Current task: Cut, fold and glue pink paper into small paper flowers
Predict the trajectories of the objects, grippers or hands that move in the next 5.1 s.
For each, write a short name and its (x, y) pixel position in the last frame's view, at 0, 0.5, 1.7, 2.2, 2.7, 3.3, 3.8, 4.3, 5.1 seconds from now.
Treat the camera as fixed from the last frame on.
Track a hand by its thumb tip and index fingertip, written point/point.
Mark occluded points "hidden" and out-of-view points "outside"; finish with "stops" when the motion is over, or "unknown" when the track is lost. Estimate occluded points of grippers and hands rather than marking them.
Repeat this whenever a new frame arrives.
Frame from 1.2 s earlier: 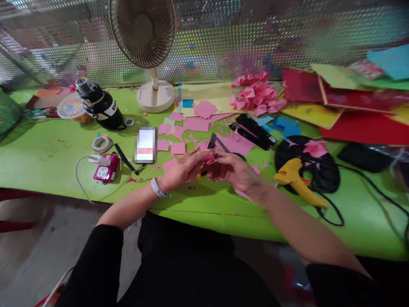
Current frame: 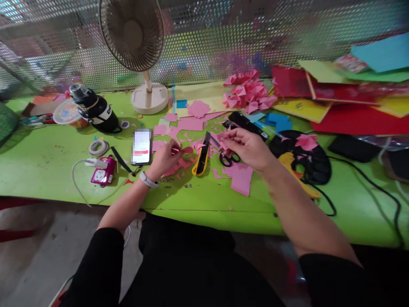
yellow hot glue gun: (289, 165) (289, 165) (295, 167) (278, 159) (253, 146) (293, 164) (281, 164) stops
small pink paper flower piece: (184, 146) (190, 144) (193, 146) (191, 146) (195, 146) (193, 143) (191, 143) (197, 146) (199, 155)
left hand: (185, 151)/(180, 151) (187, 145)/(184, 147) (189, 148)/(188, 148) (189, 148)/(187, 151) (190, 148)/(185, 149) (189, 146)/(184, 145) (188, 145)/(183, 146) (192, 150)/(190, 144) (198, 159)/(198, 153)
right hand: (218, 142)/(221, 141) (214, 156)/(215, 159) (288, 175)/(300, 167) unknown

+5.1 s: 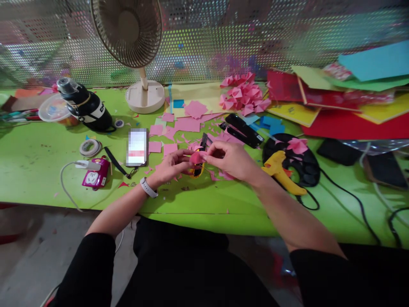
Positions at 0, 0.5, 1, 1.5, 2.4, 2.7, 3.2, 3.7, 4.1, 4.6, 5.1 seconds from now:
left hand: (197, 163)/(196, 156) (197, 161)/(195, 158) (197, 159)/(194, 159) (196, 160)/(192, 161) (196, 159)/(192, 161) (196, 161)/(192, 161) (196, 160)/(192, 161) (195, 160)/(192, 161) (196, 161)/(190, 161) (195, 160)/(190, 160) (190, 155)/(186, 155)
right hand: (199, 156)/(207, 160) (198, 158)/(205, 154) (197, 157)/(198, 152) (198, 156)/(198, 151) (197, 158)/(196, 153) (198, 158)/(196, 153) (198, 157)/(196, 153) (197, 159)/(195, 153) (196, 158)/(195, 152) (197, 157)/(195, 150) (211, 153)/(207, 149)

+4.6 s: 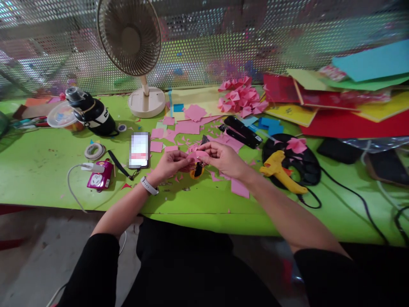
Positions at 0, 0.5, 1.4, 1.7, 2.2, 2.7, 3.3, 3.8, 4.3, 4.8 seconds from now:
yellow and black utility knife: (197, 168) (197, 168) (197, 168) (197, 168) (199, 138) (199, 141) stops
black stapler: (240, 131) (240, 131) (240, 131) (240, 131) (240, 131) (240, 131) (239, 129) (218, 164) (218, 181) (220, 183)
small pink paper flower piece: (196, 153) (196, 152) (186, 143) (185, 140) (184, 139) (184, 139) (190, 148) (183, 145) (195, 167) (200, 177)
left hand: (195, 160)/(191, 160) (190, 156)/(187, 156) (183, 147)/(179, 149) (181, 145)/(177, 147) (180, 145)/(177, 146) (181, 146)/(177, 147) (187, 152)/(183, 154) (182, 148)/(178, 150) (192, 169)/(190, 169) (202, 179)/(197, 180)
right hand: (197, 158)/(196, 151) (211, 154)/(207, 150) (209, 166)/(208, 169) (196, 187)/(194, 191) (195, 163)/(194, 165) (204, 147)/(200, 149) (232, 133)/(234, 121) (219, 169)/(214, 158) (220, 183)/(214, 173) (210, 173)/(211, 165)

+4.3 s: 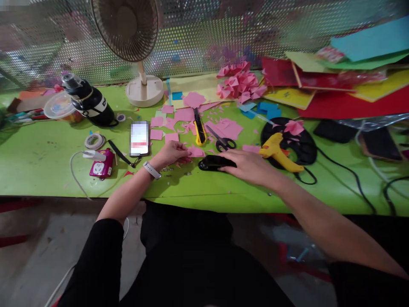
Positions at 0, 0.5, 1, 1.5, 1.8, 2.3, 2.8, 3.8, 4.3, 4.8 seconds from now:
black stapler: (219, 163) (221, 162) (217, 165) (216, 164) (216, 164) (216, 165) (216, 166) (216, 166) (214, 167) (235, 161)
small pink paper flower piece: (196, 152) (200, 161) (202, 163) (204, 162) (204, 162) (204, 163) (204, 163) (203, 163) (198, 162) (198, 162)
left hand: (192, 154)/(190, 154) (202, 163)/(198, 164) (204, 164)/(199, 164) (204, 163)/(199, 163) (205, 163)/(199, 164) (205, 162)/(198, 164) (204, 162)/(199, 163) (203, 164)/(198, 163) (191, 142)/(189, 141) (241, 162)/(228, 157)
right hand: (221, 166)/(214, 158) (211, 155)/(211, 149) (190, 142)/(189, 135) (191, 144)/(191, 123) (190, 144)/(191, 125) (189, 144)/(191, 126) (189, 144)/(190, 126) (190, 145)/(190, 128) (191, 145)/(188, 129) (191, 147)/(183, 131)

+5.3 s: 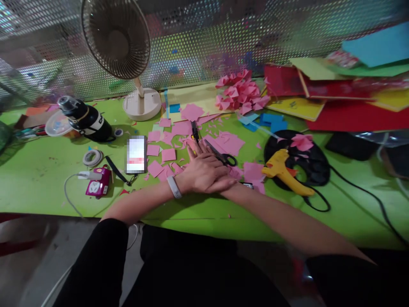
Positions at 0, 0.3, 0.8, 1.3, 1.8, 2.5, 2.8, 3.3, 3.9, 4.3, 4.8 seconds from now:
black stapler: (236, 183) (218, 187) (218, 185) (231, 124) (231, 131) stops
small pink paper flower piece: (195, 183) (195, 183) (193, 181) (191, 166) (192, 163) (196, 168) (196, 170) (195, 175) (193, 178) (193, 163) (196, 164)
left hand: (235, 184)/(225, 178) (191, 153)/(193, 153) (192, 178)/(188, 176) (189, 167)/(187, 162) (188, 166)/(189, 158) (190, 169)/(194, 159) (191, 171)/(195, 159) (194, 180)/(199, 166) (196, 185)/(197, 166) (194, 175)/(191, 157) (189, 170)/(194, 158)
right hand: (191, 158)/(184, 144) (200, 160)/(195, 154) (215, 186)/(209, 175) (225, 129)/(225, 119) (202, 157)/(197, 150) (197, 172)/(193, 167) (196, 174)/(193, 168) (196, 179)/(188, 169) (194, 181)/(187, 173) (196, 169)/(196, 154) (192, 174)/(191, 161)

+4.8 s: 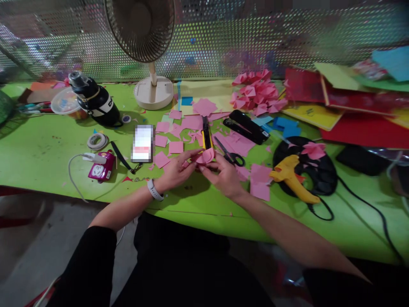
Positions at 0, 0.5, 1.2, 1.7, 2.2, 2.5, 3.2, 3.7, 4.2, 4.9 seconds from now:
left hand: (197, 163)/(204, 151) (194, 160)/(201, 154) (196, 162)/(202, 155) (198, 162)/(199, 157) (198, 162)/(200, 157) (197, 160)/(199, 155) (197, 161)/(199, 157) (192, 153)/(196, 143) (194, 155)/(197, 150) (197, 162)/(200, 154)
right hand: (199, 167)/(199, 154) (206, 163)/(204, 152) (206, 163)/(203, 151) (206, 163)/(203, 160) (206, 165)/(202, 158) (203, 165)/(200, 155) (204, 164)/(198, 157) (209, 158)/(208, 153) (209, 158)/(208, 153) (206, 161)/(204, 156)

